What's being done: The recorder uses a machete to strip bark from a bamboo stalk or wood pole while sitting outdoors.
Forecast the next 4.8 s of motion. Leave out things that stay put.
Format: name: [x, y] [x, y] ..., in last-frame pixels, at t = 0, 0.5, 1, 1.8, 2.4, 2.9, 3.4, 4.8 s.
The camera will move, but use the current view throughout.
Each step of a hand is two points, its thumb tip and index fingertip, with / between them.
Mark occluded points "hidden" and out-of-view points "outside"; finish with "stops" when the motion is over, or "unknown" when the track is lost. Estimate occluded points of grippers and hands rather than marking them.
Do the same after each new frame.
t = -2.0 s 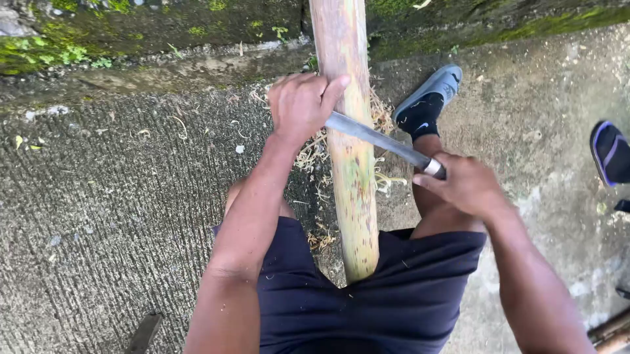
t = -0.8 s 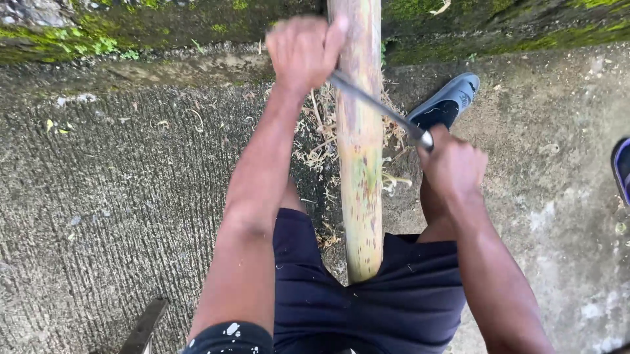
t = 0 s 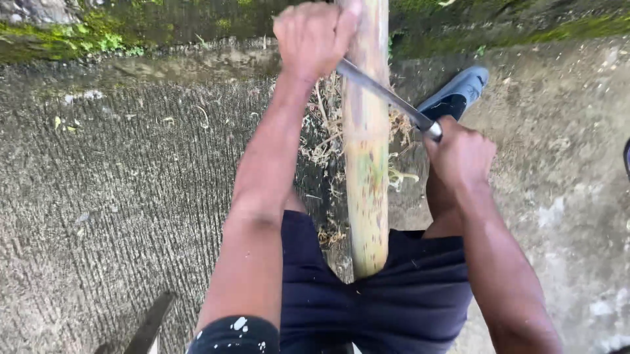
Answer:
machete with a long steel blade: [387, 95] [376, 103] [384, 106] [382, 96] [395, 99] [399, 160] [401, 185] [383, 198]
left hand: [351, 24]/[331, 52] [346, 17]/[326, 48] [356, 17]/[333, 42] [350, 7]/[327, 33] [335, 24]/[322, 55] [351, 90]/[338, 111] [346, 122]/[337, 144] [329, 178]/[315, 180]
right hand: [423, 145]/[440, 143] [415, 148]/[432, 152] [422, 142]/[437, 145] [420, 144]/[433, 140] [444, 132]/[461, 132] [440, 193]/[455, 188] [443, 208]/[459, 213] [442, 208]/[455, 199]

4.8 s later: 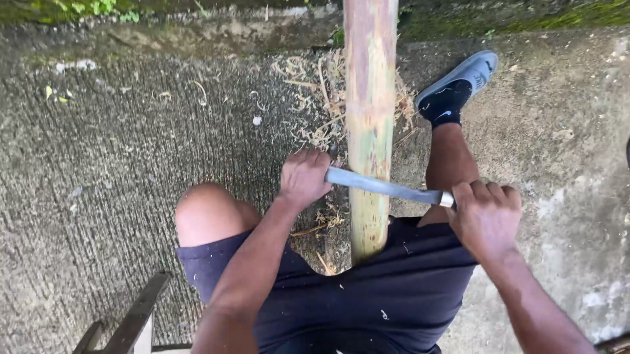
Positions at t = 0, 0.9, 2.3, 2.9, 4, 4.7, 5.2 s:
machete with a long steel blade: [390, 189] [375, 165] [375, 147] [387, 138] [394, 61] outside [402, 43]
left hand: [335, 166]/[321, 167] [320, 138]/[313, 139] [303, 135]/[299, 140] [311, 121]/[305, 126] [302, 61]/[300, 59] [290, 4]/[291, 6] [314, 49]/[312, 44]
right hand: [450, 201]/[465, 193] [433, 175]/[446, 164] [438, 142]/[453, 147] [450, 130]/[462, 135] [468, 61]/[486, 63] outside/[476, 3] [473, 30]/[494, 37]

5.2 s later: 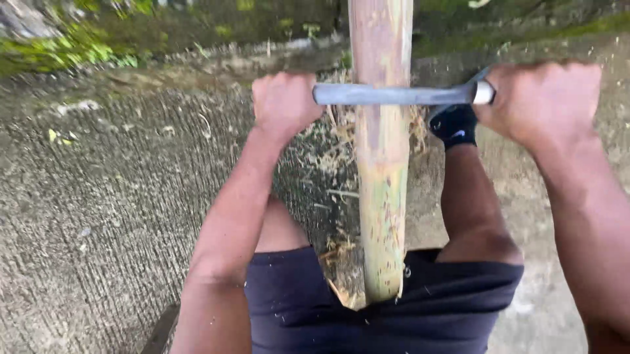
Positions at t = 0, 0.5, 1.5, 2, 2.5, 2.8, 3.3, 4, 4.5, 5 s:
machete with a long steel blade: [404, 95] outside [391, 9] [387, 99] [397, 189] [392, 153] [394, 176] [386, 165] [387, 117] [392, 179]
left hand: [314, 99]/[311, 95] [290, 5]/outside [293, 6]/[294, 6] [300, 95]/[295, 94] [321, 166]/[317, 167] [314, 142]/[313, 139] [323, 160]/[320, 166] [314, 160]/[309, 156] [303, 115]/[298, 115] [314, 161]/[308, 163]
right hand: [480, 84]/[503, 92] [481, 22]/[492, 14] [470, 19]/[479, 20] [464, 101]/[481, 114] [461, 182]/[467, 187] [466, 158]/[477, 165] [477, 169]/[484, 161] [463, 169]/[478, 175] [463, 128]/[478, 131] [461, 180]/[471, 182]

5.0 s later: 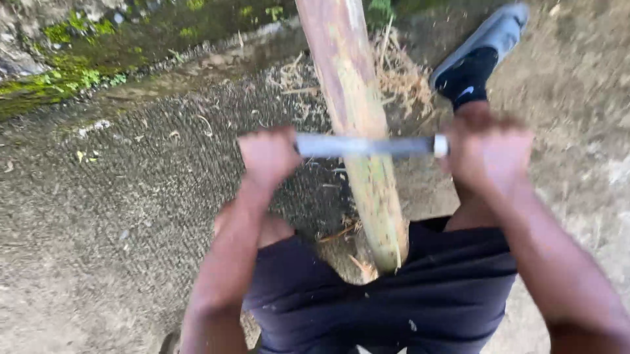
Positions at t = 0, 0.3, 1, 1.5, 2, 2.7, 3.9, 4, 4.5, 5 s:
machete with a long steel blade: [371, 148] [373, 159] [363, 116] [356, 116] [363, 107] [348, 72] [391, 192] [397, 194] [386, 180] outside
left hand: [294, 142]/[288, 144] [298, 155]/[294, 158] [288, 112]/[279, 112] [275, 107]/[273, 112] [284, 101]/[281, 100] [268, 76]/[266, 78] [318, 183]/[316, 186] [322, 187]/[317, 189] [305, 164]/[303, 161] [232, 11]/[230, 15]
right hand: [442, 137]/[452, 137] [439, 149]/[452, 154] [439, 110]/[449, 114] [433, 112]/[443, 117] [442, 108]/[455, 114] [423, 89]/[438, 99] [450, 186]/[458, 185] [452, 184]/[459, 184] [444, 163]/[451, 167] outside/[434, 9]

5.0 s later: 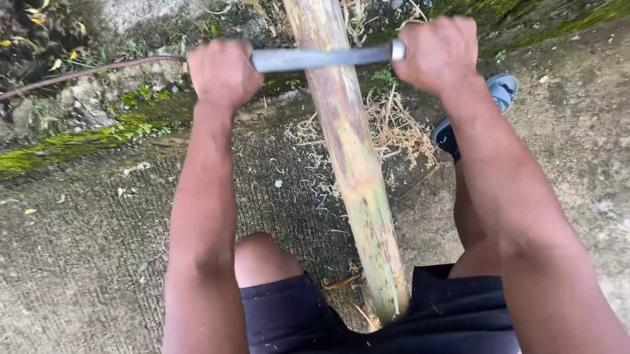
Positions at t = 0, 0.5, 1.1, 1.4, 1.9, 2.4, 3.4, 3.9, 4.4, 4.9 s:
machete with a long steel blade: [328, 58] [349, 61] [363, 138] [328, 38] [366, 160] [366, 174] [346, 92] [319, 33] [362, 120] [364, 130]
left hand: [250, 72]/[248, 76] [264, 63]/[261, 65] [282, 131]/[279, 134] [254, 38]/[253, 39] [289, 140]/[284, 142] [292, 153]/[290, 153] [270, 89]/[265, 94] [260, 25]/[255, 20] [288, 94]/[279, 98] [287, 98]/[278, 104]
right hand: [404, 56]/[415, 63] [429, 51]/[434, 49] [431, 129]/[443, 134] [398, 37]/[408, 42] [423, 157]/[435, 161] [416, 183]/[428, 188] [409, 109]/[417, 111] [385, 65]/[394, 63] [411, 133]/[423, 137] [411, 140]/[426, 146]

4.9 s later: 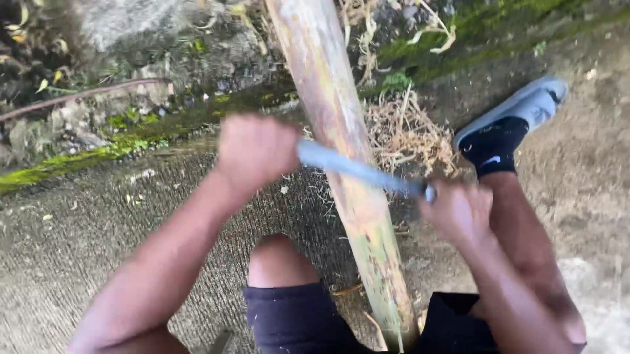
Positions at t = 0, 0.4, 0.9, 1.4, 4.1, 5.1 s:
machete with a long steel blade: [364, 174] [363, 103] [379, 211] [363, 235] [310, 52] [294, 83]
left hand: [279, 140]/[271, 146] [285, 75]/[283, 76] [306, 198]/[300, 199] [289, 224]/[287, 222] unknown
right hand: [416, 184]/[433, 190] [424, 133]/[432, 138] [451, 215]/[462, 216] [428, 237]/[435, 236] [406, 69]/[410, 72] [409, 97]/[413, 93]

